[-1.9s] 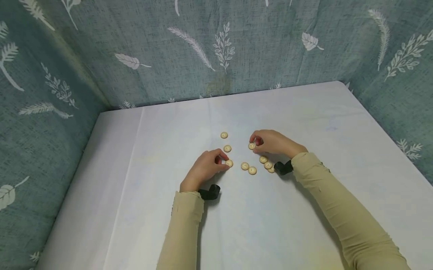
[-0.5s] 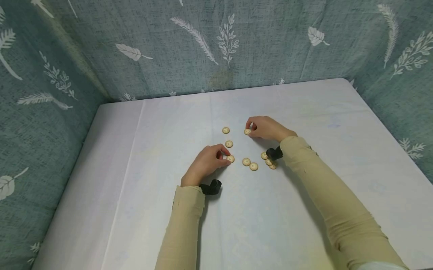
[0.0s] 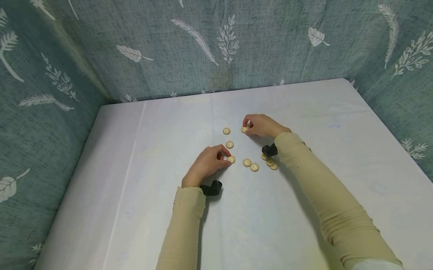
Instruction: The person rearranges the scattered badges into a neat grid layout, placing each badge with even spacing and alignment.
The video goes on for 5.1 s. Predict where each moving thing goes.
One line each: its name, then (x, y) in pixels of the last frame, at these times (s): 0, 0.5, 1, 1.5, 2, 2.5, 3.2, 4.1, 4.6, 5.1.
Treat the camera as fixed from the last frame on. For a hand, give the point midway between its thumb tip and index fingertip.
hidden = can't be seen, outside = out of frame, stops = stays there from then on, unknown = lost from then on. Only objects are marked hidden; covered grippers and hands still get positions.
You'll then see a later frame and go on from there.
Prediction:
right hand: (239, 130) (238, 129) (238, 129) (244, 130) (253, 145) (255, 151) (246, 158) (241, 162) (240, 160) (238, 160)

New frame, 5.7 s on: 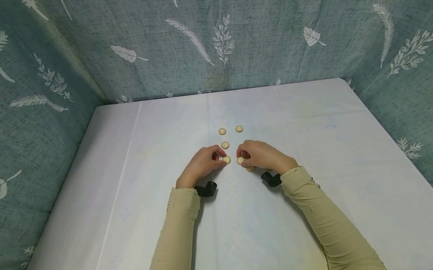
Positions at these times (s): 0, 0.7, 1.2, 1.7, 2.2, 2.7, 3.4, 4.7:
round cream badge: (240, 160) (243, 157) (244, 154) (244, 154) (244, 154) (246, 152) (247, 149) (246, 144)
right hand: (234, 160) (237, 157) (238, 155) (238, 154) (238, 154) (240, 153) (242, 150) (241, 145)

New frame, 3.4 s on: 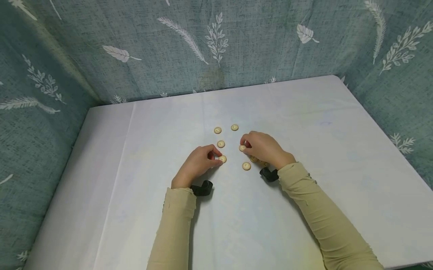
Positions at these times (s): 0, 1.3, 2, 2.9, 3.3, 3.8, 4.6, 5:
right hand: (237, 149) (236, 144) stops

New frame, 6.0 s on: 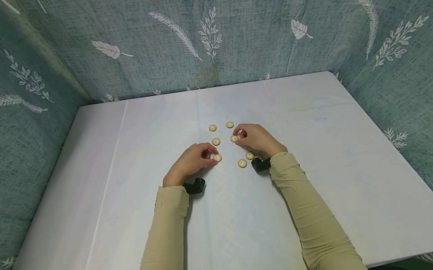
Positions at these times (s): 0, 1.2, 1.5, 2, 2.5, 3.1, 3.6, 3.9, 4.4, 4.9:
round cream badge: (242, 164) (242, 164) (242, 164) (242, 164) (241, 163) (240, 163) (240, 161) (239, 161) (240, 159) (244, 151)
right hand: (229, 139) (236, 146) (238, 151) (236, 158) (235, 164) (235, 164) (234, 163) (233, 163) (233, 160) (237, 152)

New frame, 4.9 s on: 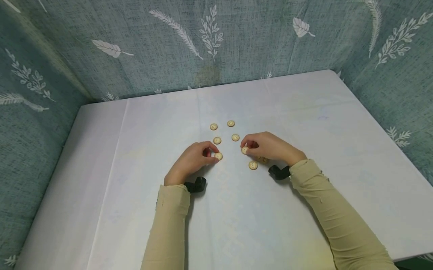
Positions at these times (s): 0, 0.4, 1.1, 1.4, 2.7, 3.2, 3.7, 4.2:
right hand: (238, 151) (236, 151) (233, 152) (233, 153) (233, 153) (235, 151) (238, 150) (248, 150)

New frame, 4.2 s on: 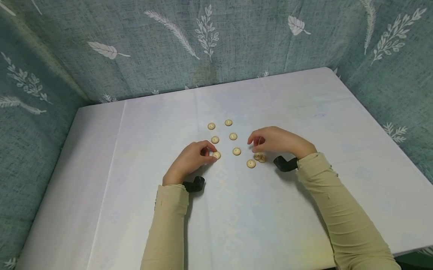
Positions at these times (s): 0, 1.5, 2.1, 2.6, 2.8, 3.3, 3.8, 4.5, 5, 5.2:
round cream badge: (258, 156) (257, 157) (256, 153) (256, 151) (256, 150) (256, 140) (252, 131) (246, 122) stops
right hand: (245, 149) (251, 158) (249, 153) (248, 150) (248, 149) (248, 140) (245, 131) (239, 122) stops

